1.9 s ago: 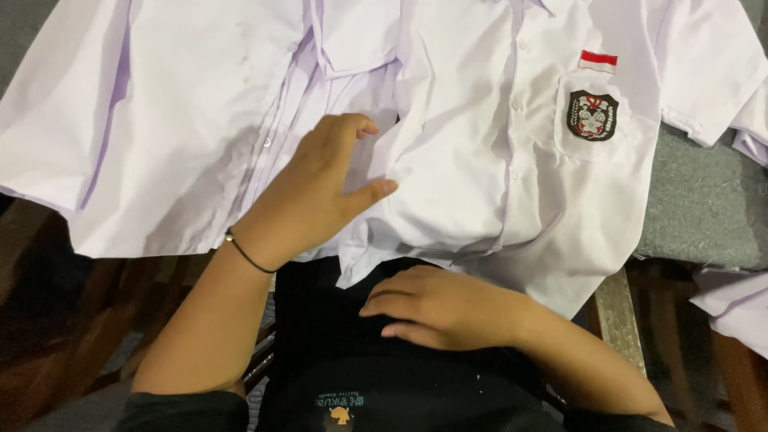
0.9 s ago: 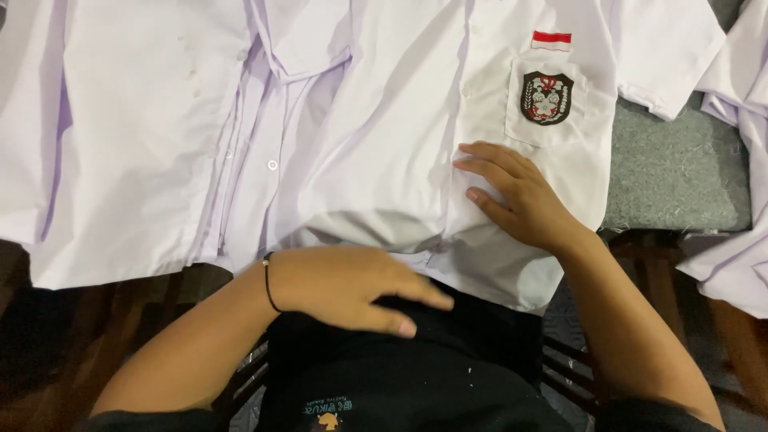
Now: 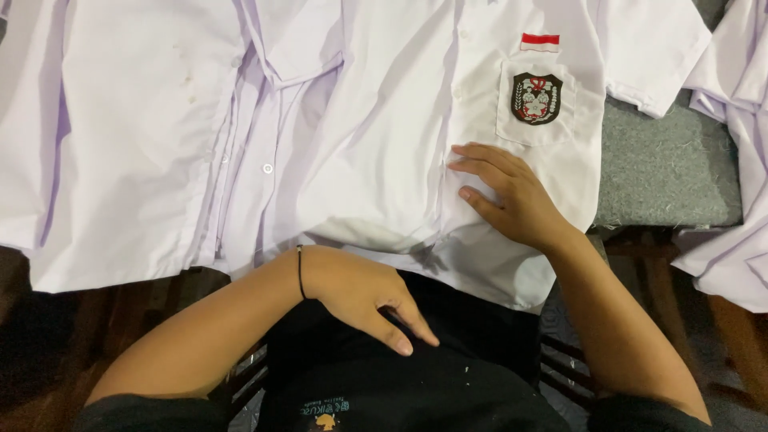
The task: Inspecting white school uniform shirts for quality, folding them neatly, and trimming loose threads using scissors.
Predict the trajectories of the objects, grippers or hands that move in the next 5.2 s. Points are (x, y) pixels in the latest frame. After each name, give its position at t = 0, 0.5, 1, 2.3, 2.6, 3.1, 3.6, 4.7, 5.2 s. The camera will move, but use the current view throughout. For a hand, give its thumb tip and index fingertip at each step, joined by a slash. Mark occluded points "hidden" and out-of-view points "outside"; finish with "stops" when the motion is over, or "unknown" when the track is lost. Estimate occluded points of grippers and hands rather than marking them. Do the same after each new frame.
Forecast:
white short-sleeved uniform shirt with badge and flag patch: (455, 110) (453, 107) (457, 106) (457, 109) (457, 113) (456, 110) (455, 110) (455, 95) (449, 77)
left hand: (420, 336)/(436, 326) (419, 222)/(416, 220) (420, 224)/(419, 226) (360, 153)/(368, 126) (371, 161)/(378, 142) (402, 195)/(406, 182) (436, 239)/(437, 232) (470, 51)/(469, 38) (449, 7)/outside
right hand: (462, 190)/(452, 167) (461, 189)/(454, 168) (465, 187)/(456, 166) (586, 208)/(578, 205) (455, 231)/(451, 214) (469, 181)/(487, 195) (473, 194)/(470, 193) (478, 56)/(482, 46) (462, 4)/(470, 6)

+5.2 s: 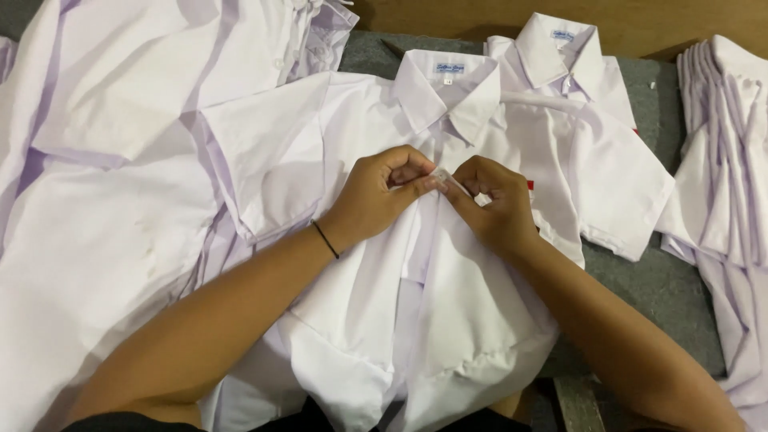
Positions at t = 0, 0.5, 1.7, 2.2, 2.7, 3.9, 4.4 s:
red-handled scissors: hidden hidden hidden hidden (397, 44) (455, 65) (563, 92)
left hand: (433, 185)/(431, 176) (434, 193)/(430, 186) (431, 202)/(427, 204) (426, 203)/(423, 185) (422, 204)/(417, 190) (422, 202)/(421, 194) (424, 206)/(421, 196)
right hand: (446, 182)/(454, 185) (448, 202)/(448, 187) (455, 193)/(453, 197) (475, 154)/(472, 160) (459, 74)/(471, 47) (473, 79)/(493, 69) (565, 169)/(545, 130)

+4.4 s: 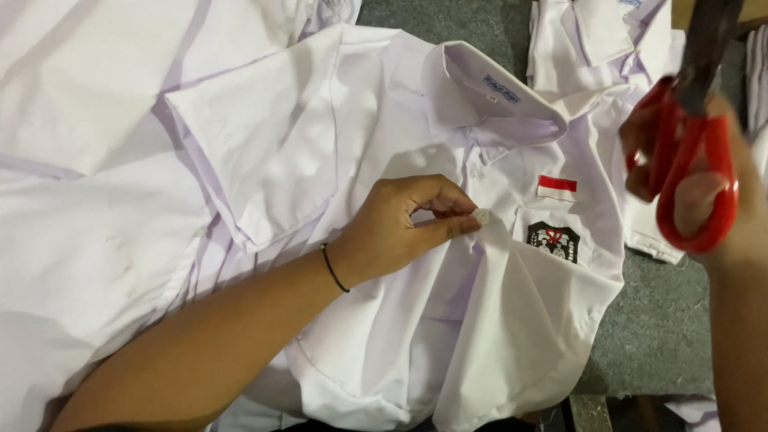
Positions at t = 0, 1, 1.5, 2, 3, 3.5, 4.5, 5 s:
white short-sleeved uniform shirt with badge and flag patch: (462, 252) (467, 257) (465, 259) (465, 259) (465, 260) (463, 259) (464, 261) (460, 270)
red-handled scissors: (694, 108) (582, 271) (585, 271) (587, 276) (586, 276) (589, 273) (539, 25) (464, 32)
left hand: (476, 226)/(472, 212) (476, 236)/(473, 220) (477, 236)/(474, 222) (474, 234)/(473, 227) (475, 236)/(474, 227) (474, 234)/(469, 226) (463, 231)/(492, 232) (483, 249)/(488, 222)
right hand: (677, 208)/(632, 143) (566, 340)/(605, 264) (569, 335)/(610, 265) (567, 341)/(613, 274) (571, 337)/(622, 285) (576, 332)/(626, 281) (541, 55)/(558, 17) (488, 53)/(497, 40)

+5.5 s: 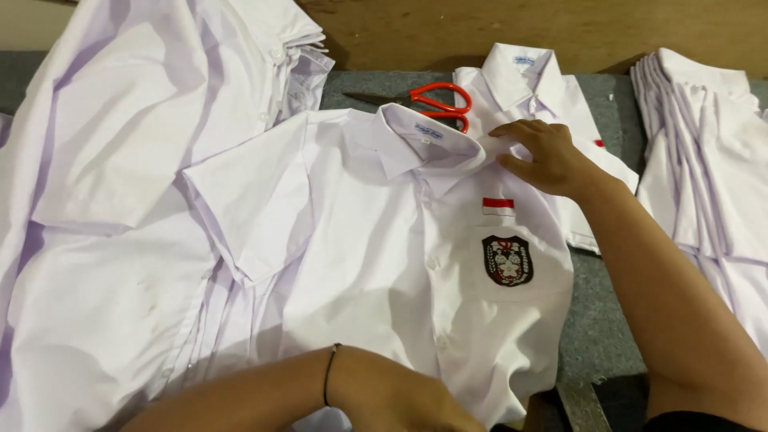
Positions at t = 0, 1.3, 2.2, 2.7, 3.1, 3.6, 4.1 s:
white short-sleeved uniform shirt with badge and flag patch: (432, 282) (420, 262) (418, 272) (436, 347) (429, 312) stops
left hand: outside/(472, 425) (405, 217)/(405, 174) (364, 410)/(387, 387) outside outside outside outside
right hand: (501, 156)/(491, 137) (472, 269)/(447, 246) (475, 394)/(464, 382) outside outside (488, 378)/(487, 364) (484, 353)/(488, 350)

